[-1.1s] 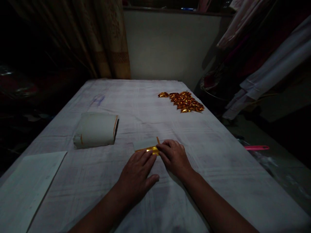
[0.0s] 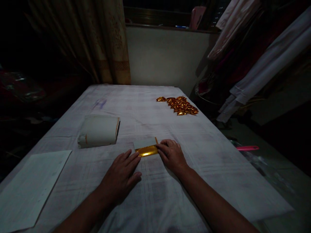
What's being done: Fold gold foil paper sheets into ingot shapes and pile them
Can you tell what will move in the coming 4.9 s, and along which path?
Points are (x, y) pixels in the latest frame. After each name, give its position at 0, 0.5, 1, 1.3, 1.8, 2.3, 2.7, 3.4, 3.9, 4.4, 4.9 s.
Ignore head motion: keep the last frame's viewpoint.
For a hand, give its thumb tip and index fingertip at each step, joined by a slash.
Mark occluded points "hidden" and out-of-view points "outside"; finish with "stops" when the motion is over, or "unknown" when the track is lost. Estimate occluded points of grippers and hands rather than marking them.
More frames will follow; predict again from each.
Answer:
gold foil paper sheet: (146, 148) (144, 149) (143, 150) (147, 149) (149, 148) (148, 153) (148, 153) (151, 157) stops
left hand: (139, 174)/(140, 158) (139, 172)/(141, 158) (142, 171)/(143, 158) (142, 171)/(144, 159) (147, 170)/(149, 156) (143, 161)/(145, 161) (142, 162)/(145, 161) (147, 165)/(146, 165) (146, 165)/(144, 168) (146, 162)/(143, 166) (145, 162)/(142, 166)
right hand: (160, 150)/(155, 145) (148, 165)/(146, 150) (148, 165)/(147, 148) (154, 165)/(152, 150) (157, 164)/(155, 149) (153, 161)/(150, 156) (152, 163)/(148, 160) (153, 163)/(152, 166) stops

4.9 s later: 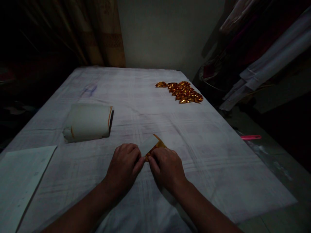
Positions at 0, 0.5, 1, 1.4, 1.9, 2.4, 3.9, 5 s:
left hand: (143, 157)/(139, 162) (143, 157)/(139, 161) (140, 158)/(138, 160) (141, 161)/(146, 157) (145, 170)/(149, 159) (145, 154)/(145, 155) (147, 175)/(152, 157) (149, 175)/(153, 158)
right hand: (151, 156)/(152, 160) (150, 156)/(152, 158) (155, 160)/(155, 161) (154, 159)/(155, 161) (161, 158)/(157, 158) (162, 156)/(154, 150) (155, 154)/(159, 157) (156, 152)/(159, 155)

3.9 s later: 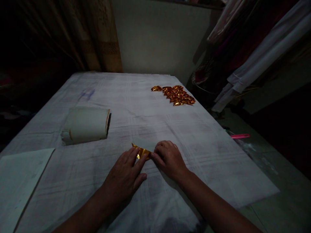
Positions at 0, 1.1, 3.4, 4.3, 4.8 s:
right hand: (152, 153)/(155, 156) (152, 151)/(155, 154) (148, 162)/(149, 158) (148, 160)/(151, 159) (149, 148)/(151, 150)

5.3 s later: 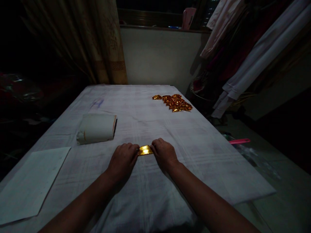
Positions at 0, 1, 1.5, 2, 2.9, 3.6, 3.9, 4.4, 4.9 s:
left hand: (137, 152)/(138, 151) (138, 152)/(140, 150) (142, 167)/(146, 152) (140, 164)/(145, 154) (143, 155)/(146, 153) (142, 158)/(146, 153) (143, 171)/(144, 154) (133, 176)/(138, 157) (138, 156)/(140, 153)
right hand: (152, 145)/(153, 147) (148, 164)/(149, 147) (149, 164)/(149, 147) (158, 159)/(155, 147) (152, 156)/(151, 154) (150, 159)/(149, 156) (142, 166)/(143, 150) (152, 167)/(150, 150) (155, 164)/(155, 151)

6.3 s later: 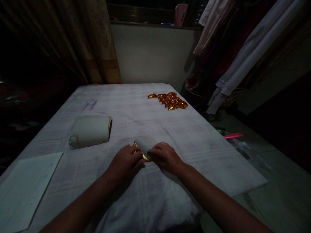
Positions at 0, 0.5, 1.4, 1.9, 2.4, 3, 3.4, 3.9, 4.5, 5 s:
gold foil paper sheet: (142, 152) (144, 150) (142, 148) (142, 148) (141, 147) (142, 147) (135, 147) (135, 148) (138, 150) (137, 151)
left hand: (143, 160)/(143, 161) (144, 156)/(144, 158) (142, 161)/(148, 159) (144, 162)/(149, 163) (144, 162)/(149, 163) (142, 163)/(143, 166) (133, 163)/(132, 170) (122, 157)/(129, 158) (135, 158)/(135, 157) (133, 158)/(137, 155)
right hand: (150, 157)/(146, 154) (149, 158)/(149, 157) (145, 154)/(146, 153) (145, 154)/(146, 153) (144, 155)/(147, 150) (149, 144)/(149, 144) (145, 140)/(141, 135) (146, 145)/(139, 139) (146, 154)/(143, 149) (147, 154)/(142, 151)

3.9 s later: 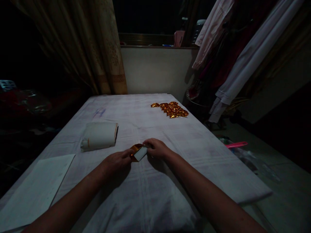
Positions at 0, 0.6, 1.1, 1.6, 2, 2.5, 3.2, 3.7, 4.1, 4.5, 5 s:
left hand: (127, 160)/(134, 161) (139, 162)/(139, 161) (137, 161)/(141, 159) (139, 161)/(140, 163) (139, 165)/(142, 161) (135, 166)/(136, 169) (136, 168)/(142, 161) (136, 168)/(143, 160) (136, 168)/(142, 160) (136, 168)/(142, 161) (133, 171)/(140, 165)
right hand: (149, 150)/(142, 145) (149, 159)/(147, 154) (150, 159)/(145, 156) (153, 162)/(142, 155) (145, 164)/(142, 163) (143, 163)/(141, 164) (142, 160)/(142, 161) (142, 162)/(143, 161) (142, 161)/(143, 161) (145, 160)/(143, 161) (143, 162)/(142, 161)

